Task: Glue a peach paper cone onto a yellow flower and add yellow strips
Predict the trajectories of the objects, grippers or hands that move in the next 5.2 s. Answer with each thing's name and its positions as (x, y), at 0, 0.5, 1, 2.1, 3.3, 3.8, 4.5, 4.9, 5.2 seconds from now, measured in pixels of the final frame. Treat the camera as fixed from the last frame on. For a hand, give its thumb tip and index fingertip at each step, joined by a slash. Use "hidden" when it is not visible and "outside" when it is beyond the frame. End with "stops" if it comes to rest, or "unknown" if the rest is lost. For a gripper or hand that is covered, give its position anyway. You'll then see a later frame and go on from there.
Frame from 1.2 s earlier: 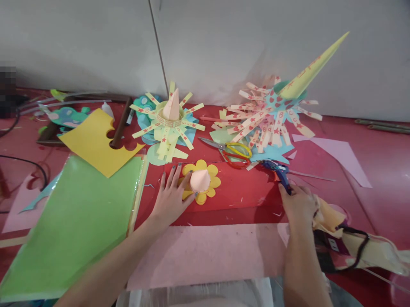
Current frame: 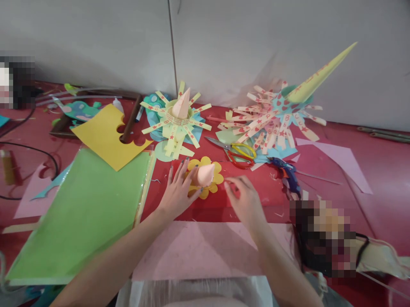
green paper hat with peach cone and strips: (178, 119) (178, 119) (178, 119) (171, 109) stops
left hand: (198, 186)/(197, 167) (198, 187)/(195, 167) (197, 181)/(193, 163) (175, 110)/(174, 112) (212, 170)/(207, 148) (207, 175)/(211, 154) (215, 174)/(211, 153) (213, 175)/(210, 154) (181, 153)/(181, 148)
right hand: (228, 183)/(225, 180) (210, 184)/(210, 178) (215, 182)/(213, 181) (215, 181)/(211, 182) (235, 171)/(231, 170) (234, 171)/(231, 170) (232, 172)/(229, 171) stops

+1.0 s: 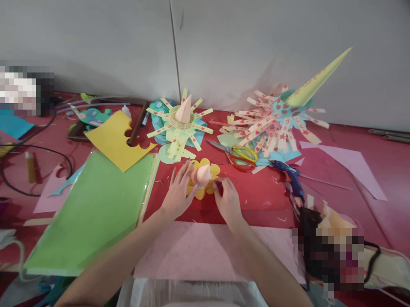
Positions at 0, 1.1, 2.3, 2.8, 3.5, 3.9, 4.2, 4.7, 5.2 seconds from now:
yellow paper flower with peach cone: (203, 178) (200, 178) (209, 175) stops
green paper hat with peach cone and strips: (181, 124) (174, 114) stops
left hand: (198, 183)/(194, 165) (177, 115)/(177, 117) (212, 172)/(207, 150) (208, 177)/(211, 156) (215, 176)/(212, 155) (213, 176)/(210, 157) (182, 155)/(182, 151) (177, 154)/(177, 144) (178, 155)/(181, 147)
right hand: (216, 183)/(213, 183) (215, 183)/(212, 184) (235, 173)/(232, 173) (234, 173)/(231, 172) (232, 174)/(229, 173) stops

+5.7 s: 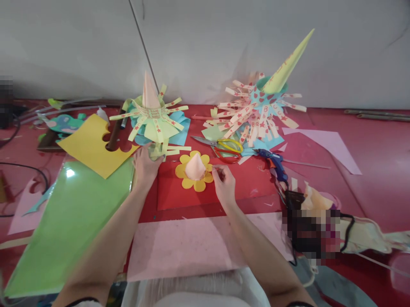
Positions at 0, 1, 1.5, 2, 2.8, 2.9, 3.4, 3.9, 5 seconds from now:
pale yellow paper strip: hidden hidden hidden hidden (218, 201) (218, 196) (213, 183) (221, 187) (216, 179)
pale yellow paper strip: hidden hidden hidden hidden (205, 193) (206, 190) (196, 187) (197, 195) (197, 190)
left hand: (160, 156)/(150, 143) (161, 155)/(169, 148) (162, 155)/(170, 148) (174, 159)/(172, 159) (197, 198)/(198, 202) (199, 194)/(201, 198) (199, 192)/(201, 189) (190, 191)/(198, 187) (202, 196)/(204, 184)
right hand: (214, 169)/(213, 168) (214, 169)/(212, 169) (213, 170)/(211, 169) (212, 170)/(210, 169) (229, 165)/(220, 169) (237, 164)/(220, 173) (214, 183)/(214, 186) (225, 182)/(227, 186) (222, 174)/(217, 179)

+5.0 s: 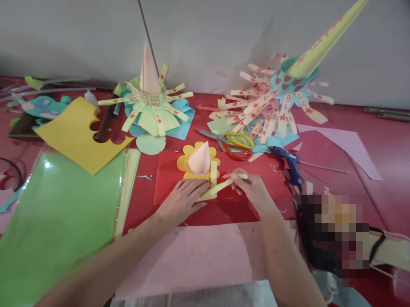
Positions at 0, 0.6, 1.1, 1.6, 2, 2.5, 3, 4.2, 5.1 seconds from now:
pale yellow paper strip: (214, 175) (214, 175) (214, 175) (214, 175) (215, 175) (217, 175) (211, 185) stops
pale yellow paper strip: (228, 182) (223, 191) (220, 198) stops
left hand: (206, 200)/(209, 185) (201, 195)/(201, 193) (200, 200)/(205, 191) (190, 189)/(201, 195) (197, 192)/(203, 191) (198, 191)/(205, 183) (187, 183)/(194, 176) (194, 190)/(194, 194) (195, 194)/(197, 198)
right hand: (232, 176)/(224, 180) (223, 179)/(222, 179) (222, 184)/(218, 179) (229, 175)/(225, 173) (214, 184)/(220, 184) (219, 181)/(223, 183) (214, 191)/(216, 189) (224, 177)/(223, 178) (227, 177)/(224, 177)

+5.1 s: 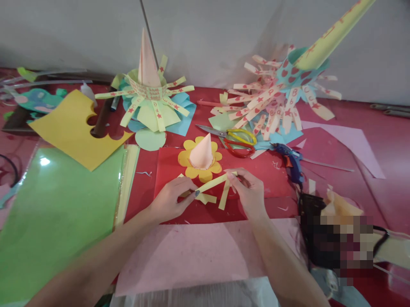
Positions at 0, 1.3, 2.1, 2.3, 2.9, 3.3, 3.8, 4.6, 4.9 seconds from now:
blue hot glue gun: (291, 158) (290, 155) (285, 153) (245, 160) (237, 164) (237, 164) (240, 164) (283, 156) (277, 158)
pale yellow paper strip: (213, 183) (213, 195) (213, 191) stops
left hand: (195, 191)/(197, 195) (196, 205)/(198, 209) (198, 187)/(201, 174) (195, 185)/(199, 174) (192, 182)/(199, 175) (192, 182)/(199, 175) (192, 182)/(200, 176) (202, 193)/(196, 190) (203, 197)/(198, 191)
right hand: (228, 174)/(225, 174) (284, 163)/(298, 167) (273, 162)/(287, 156) (240, 171)/(252, 161) (238, 173)/(243, 166) (239, 174)/(243, 166) (242, 173)/(246, 165) (274, 165)/(287, 162) (275, 163)/(287, 160)

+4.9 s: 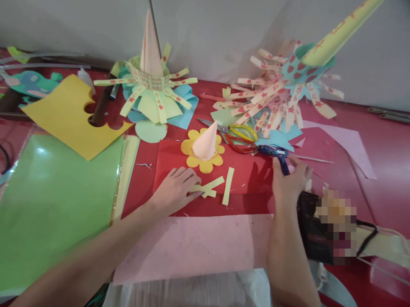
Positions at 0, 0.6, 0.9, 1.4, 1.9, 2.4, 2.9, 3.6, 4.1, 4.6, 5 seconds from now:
pale yellow paper strip: (211, 185) (213, 183) (211, 184) (212, 177) (213, 179) (209, 183) (207, 179) stops
left hand: (202, 190)/(198, 185) (200, 186)/(198, 188) (203, 191)/(195, 190) (196, 186)/(198, 190) (199, 191)/(200, 196) (202, 185)/(198, 185) (202, 185)/(202, 175) (202, 186)/(205, 173) (205, 187)/(208, 170) (204, 186)/(208, 174) (203, 186)/(207, 178)
right hand: (275, 159)/(286, 157) (254, 163)/(250, 166) (250, 163)/(242, 169) (224, 182)/(219, 188) (222, 173)/(218, 174) (214, 168)/(213, 170) (210, 163)/(208, 164) (210, 162)/(210, 160) (211, 160)/(209, 162) stops

